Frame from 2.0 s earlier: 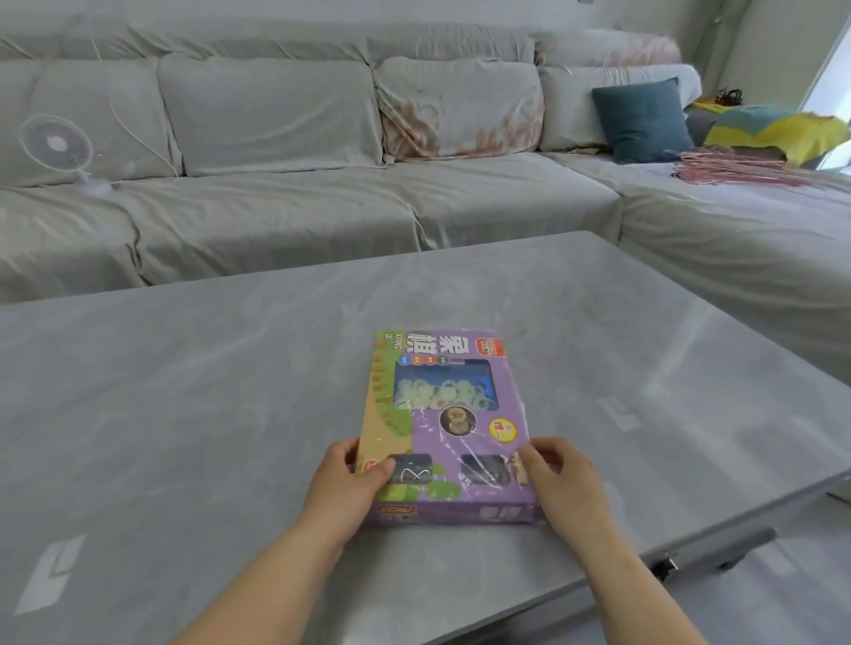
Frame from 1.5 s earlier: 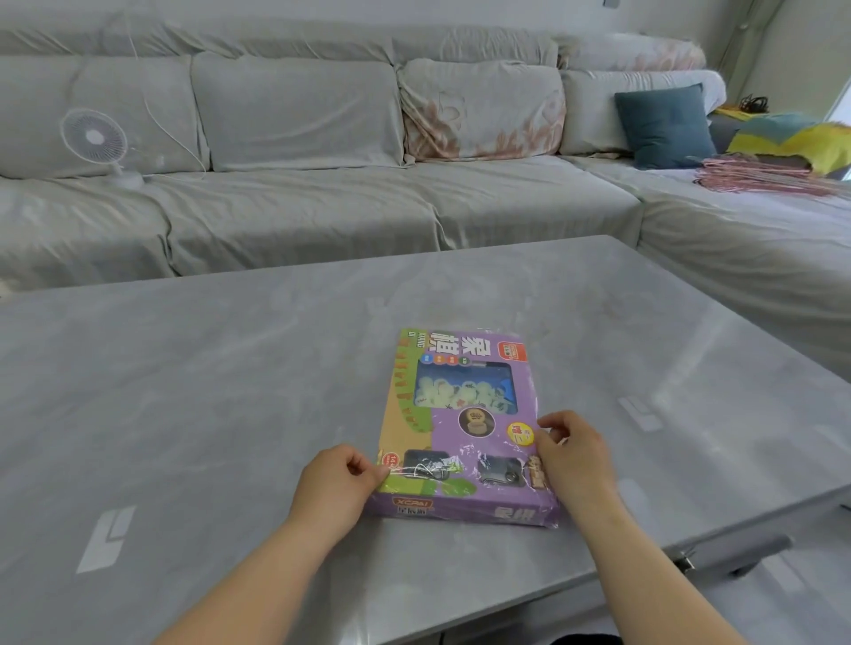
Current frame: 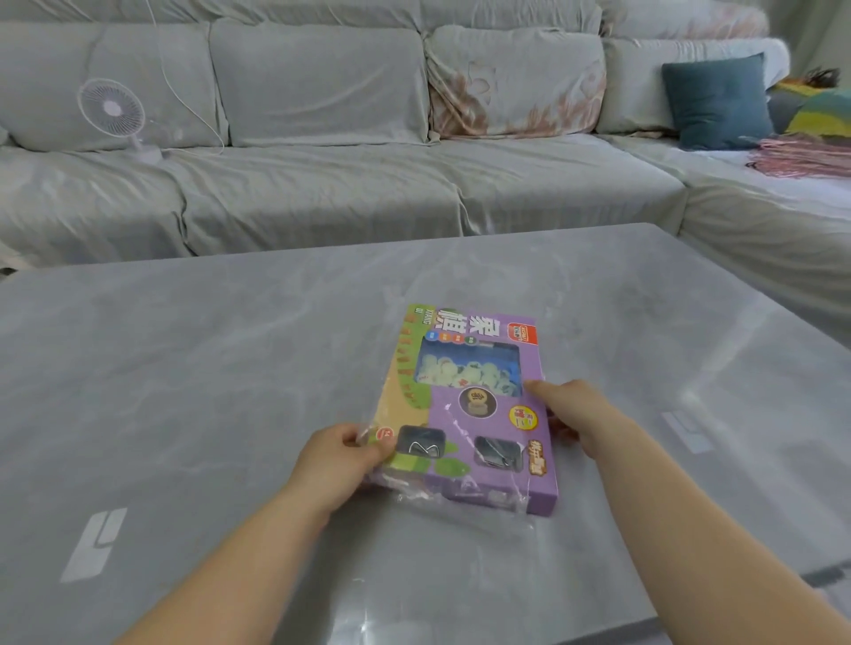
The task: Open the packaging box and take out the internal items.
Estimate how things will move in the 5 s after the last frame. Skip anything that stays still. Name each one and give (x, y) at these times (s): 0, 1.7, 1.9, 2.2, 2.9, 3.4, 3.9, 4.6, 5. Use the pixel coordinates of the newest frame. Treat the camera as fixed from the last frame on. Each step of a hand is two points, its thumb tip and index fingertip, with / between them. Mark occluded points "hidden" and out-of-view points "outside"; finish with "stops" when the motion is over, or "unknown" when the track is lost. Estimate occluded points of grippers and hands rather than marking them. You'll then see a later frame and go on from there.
purple chess packaging box: (468, 402) hidden hidden hidden (552, 407) (346, 478) (341, 465) (350, 467) (339, 464)
clear plastic wrapper: (445, 472) hidden hidden (467, 292) stops
blue chess case with clear lid: (469, 370) hidden hidden hidden (540, 361) (323, 436) (312, 431) (322, 432) (314, 437)
small metal ring puzzle: (499, 453) hidden hidden hidden (622, 492) (421, 513) (428, 459) (439, 451) (435, 454)
triangular metal wire puzzle: (423, 446) hidden hidden hidden (520, 493) (333, 551) (378, 517) (401, 514) (405, 513)

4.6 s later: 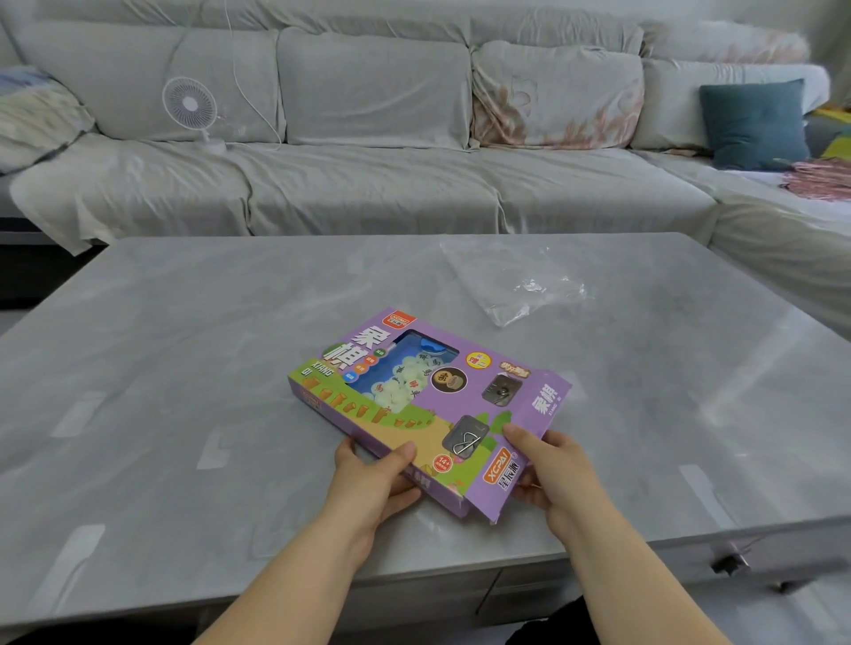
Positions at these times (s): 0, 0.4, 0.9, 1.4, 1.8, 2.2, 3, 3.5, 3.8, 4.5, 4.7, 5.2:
purple chess packaging box: (425, 402) (424, 398) (421, 397) (424, 397) (406, 402) (415, 405) (400, 398) (387, 400) (386, 395) (304, 270) (395, 269) (523, 255)
clear plastic tray: hidden hidden (494, 425) (516, 426) (532, 428) (549, 429) (560, 439) (565, 439) (568, 441) (549, 440) stops
blue chess case with clear lid: (404, 372) (402, 372) (399, 372) (402, 377) (385, 393) (427, 405) (524, 422) (534, 424) (538, 425) (527, 426) stops
small metal ring puzzle: (501, 392) (500, 393) (497, 393) (495, 393) (484, 390) (520, 395) (591, 406) (614, 407) (613, 407) (605, 403) stops
triangular metal wire puzzle: (465, 443) (467, 443) (470, 444) (472, 445) (476, 449) (521, 453) (609, 462) (638, 464) (639, 464) (632, 458) stops
white paper chessboard: hidden hidden hidden hidden hidden (375, 395) (454, 419) (457, 421) (462, 420) stops
left hand: (417, 444)/(371, 424) (511, 558)/(489, 456) (441, 424)/(443, 395) (326, 360)/(315, 340) (361, 366)/(326, 344) (349, 361)/(317, 342) (342, 392)/(292, 342) (327, 403)/(305, 400) (299, 388)/(288, 400) (210, 274)/(212, 289) (297, 265)/(302, 279) (376, 247)/(383, 268)
right hand: (496, 427)/(504, 429) (498, 419)/(505, 420) (488, 427)/(492, 428) (495, 422)/(484, 415) (480, 421)/(490, 404) (540, 429)/(553, 401) (607, 412)/(628, 398) (629, 414)/(645, 402) (625, 415)/(638, 405) (618, 413)/(631, 403) (611, 352)/(628, 347) (575, 288)/(574, 286)

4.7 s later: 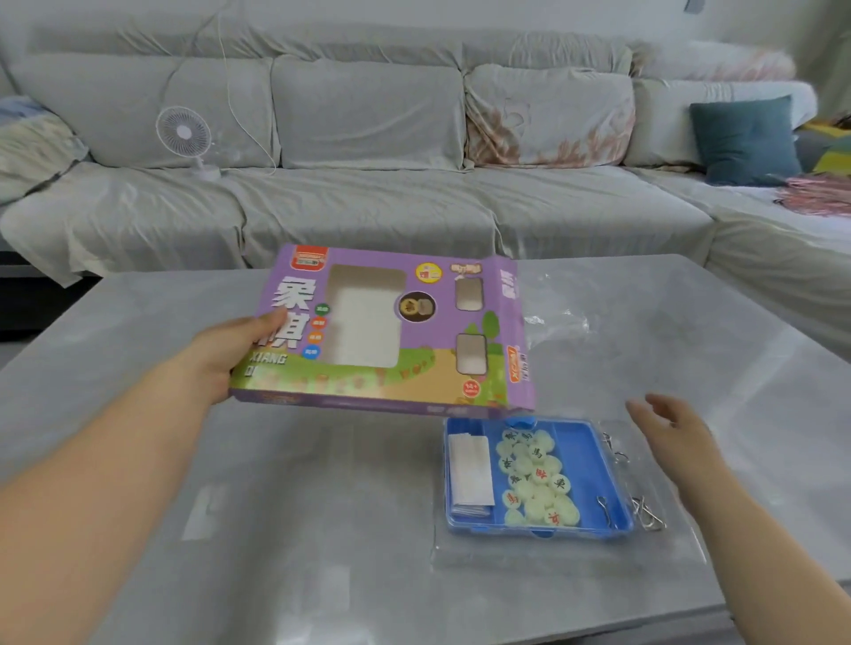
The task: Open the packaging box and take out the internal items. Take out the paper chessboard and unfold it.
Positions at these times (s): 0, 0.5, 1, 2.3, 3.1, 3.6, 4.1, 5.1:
purple chess packaging box: (392, 330) (519, 305) (549, 327) (542, 331) stops
clear plastic tray: (561, 489) (561, 489) (548, 491) (426, 548) (442, 550) (490, 505) (471, 500) (471, 500)
blue chess case with clear lid: (535, 477) (535, 477) (532, 479) (421, 506) (444, 481) (503, 426) (448, 405) (207, 485)
small metal ring puzzle: (614, 450) (614, 450) (614, 450) (614, 450) (614, 450) (614, 450) (614, 450) (586, 446)
white paper chessboard: (471, 472) (471, 472) (471, 472) (361, 486) (386, 455) (449, 387) (409, 338) (210, 421)
left hand: (290, 318)/(295, 333) (372, 292)/(379, 310) (462, 419)/(433, 386) (368, 603)/(342, 469) (373, 569)/(341, 449) (440, 509)/(388, 422) (369, 431)/(356, 404) (159, 486)/(160, 490)
right hand: (621, 400)/(637, 391) (579, 327)/(577, 324) (596, 332)/(593, 346) (418, 448)/(433, 428) (435, 422)/(438, 401) (502, 379)/(499, 368) (471, 360)/(462, 373) (493, 442)/(479, 421)

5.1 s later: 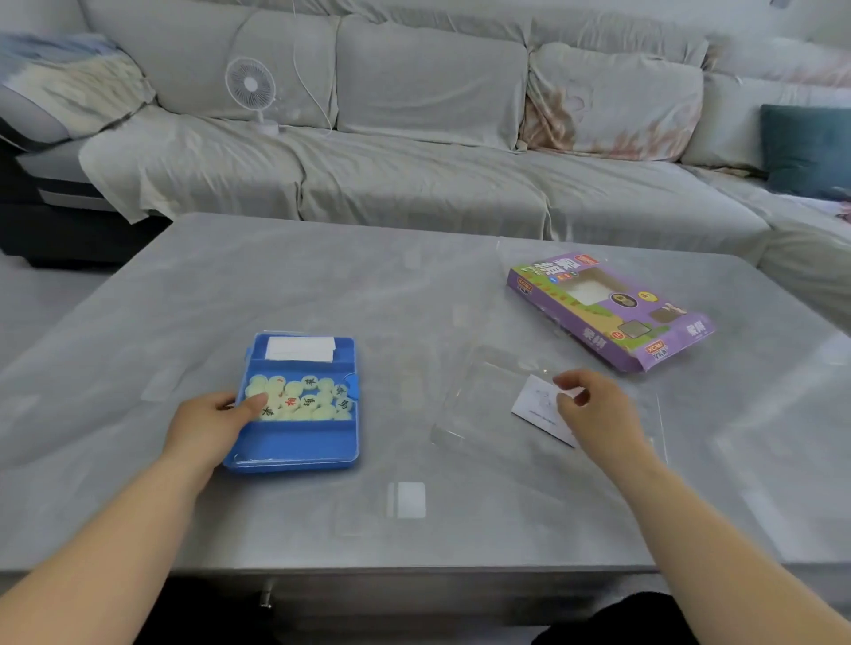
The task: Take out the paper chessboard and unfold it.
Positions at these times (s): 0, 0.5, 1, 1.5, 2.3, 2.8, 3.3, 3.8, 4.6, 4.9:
clear plastic tray: (539, 426) (539, 426) (568, 431) (566, 428) (559, 431) (559, 432) (554, 433) (553, 434) (554, 450) (564, 455)
small metal ring puzzle: (621, 425) (628, 414) (622, 413) (561, 329) (547, 355) stops
triangular metal wire puzzle: (636, 475) (636, 475) (636, 475) (636, 475) (632, 473) (636, 477) (640, 475) (631, 484) (518, 348) (512, 346)
small white instruction card: (544, 407) (544, 407) (544, 407) (544, 407) (544, 407) (544, 407) (544, 407) (544, 407) (544, 407) (556, 419)
left hand: (264, 395)/(261, 400) (371, 392)/(360, 360) (500, 436)/(477, 388) (506, 447)/(484, 405) (510, 456)/(476, 422) (511, 458)/(475, 421) (514, 457)/(476, 422) (516, 455)/(474, 424) (513, 464)/(488, 427) (511, 466)/(486, 425)
right hand: (564, 396)/(549, 378) (632, 419)/(617, 403) (634, 416)/(622, 410) (567, 331)/(555, 329) (622, 467)/(607, 449) (619, 466)/(610, 449) (641, 466)/(656, 462) (636, 463)/(628, 461) (528, 336)/(524, 333) (563, 426)/(564, 412)

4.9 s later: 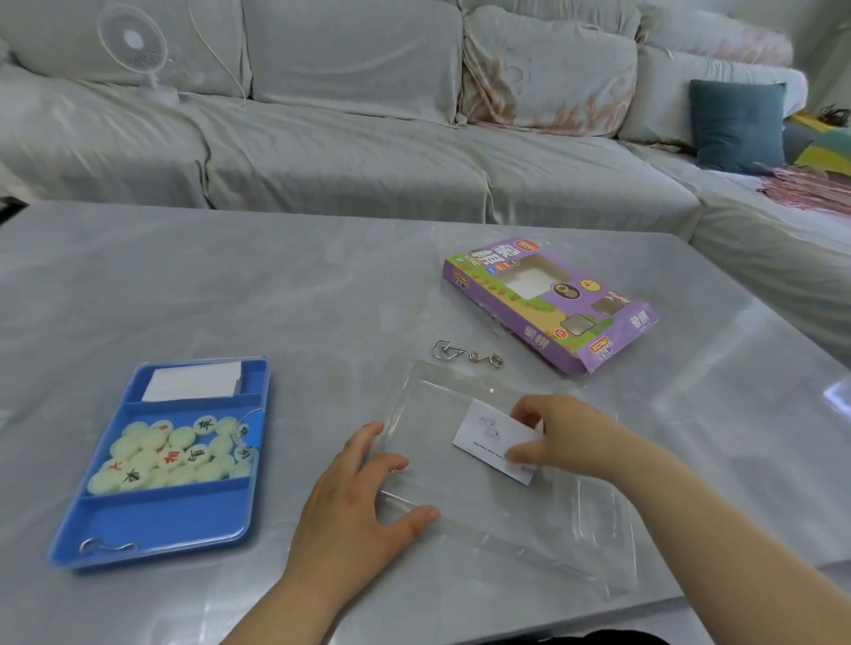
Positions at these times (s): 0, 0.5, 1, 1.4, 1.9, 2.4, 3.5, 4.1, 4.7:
clear plastic tray: (509, 469) (512, 492) (513, 474) (556, 435) (616, 435) (651, 413) stops
blue chess case with clear lid: (170, 457) (170, 457) (170, 457) (170, 457) (170, 457) (170, 457) (180, 456) (207, 463) (234, 479)
small white instruction card: (496, 440) (457, 312) (469, 325) stops
left hand: (436, 523)/(413, 458) (448, 542)/(423, 460) (461, 531)/(413, 495) (570, 529)/(536, 473) (543, 525)/(514, 431) (270, 534)/(246, 501) (165, 526)/(68, 467) (178, 570)/(100, 464) (63, 545)/(111, 488)
right hand: (503, 451)/(504, 431) (470, 328)/(469, 333) (554, 400)/(571, 360) (677, 491)/(696, 440) (751, 438)/(755, 404) (513, 425)/(502, 390) (245, 427)/(245, 437) (299, 433)/(280, 428) (325, 465)/(315, 450)

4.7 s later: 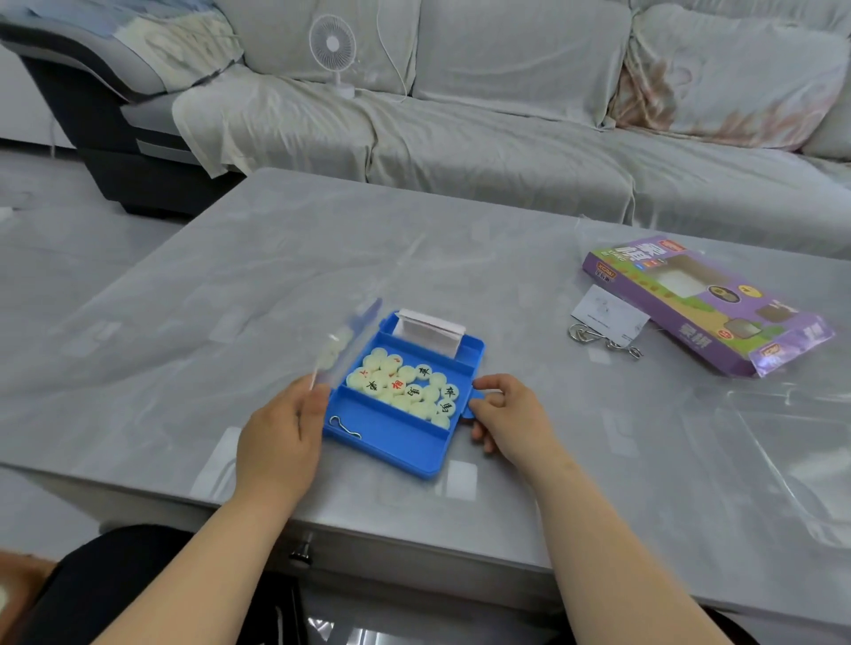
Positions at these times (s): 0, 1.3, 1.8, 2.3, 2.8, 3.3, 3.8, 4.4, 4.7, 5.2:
blue chess case with clear lid: (404, 392) (295, 322) (278, 295) stops
white paper chessboard: (429, 332) (429, 332) (295, 245) (359, 253) (435, 401) (441, 383) (466, 393) (461, 396) (447, 384) (426, 412)
left hand: (329, 386)/(331, 371) (284, 370)/(298, 313) (254, 322)/(284, 288) (282, 315)/(274, 299) (431, 383)/(418, 358) (361, 347)/(383, 354) (478, 435)/(457, 390) (442, 398)/(446, 410) (388, 349)/(398, 372) (390, 357)/(393, 383)
right hand: (475, 400)/(469, 386) (352, 287)/(371, 260) (322, 241)/(320, 253) (391, 246)/(391, 262) (446, 364)/(473, 394) (503, 369)/(497, 381) (498, 371)/(511, 398) (479, 368)/(489, 390) (518, 356)/(517, 368) (545, 340)/(554, 322)

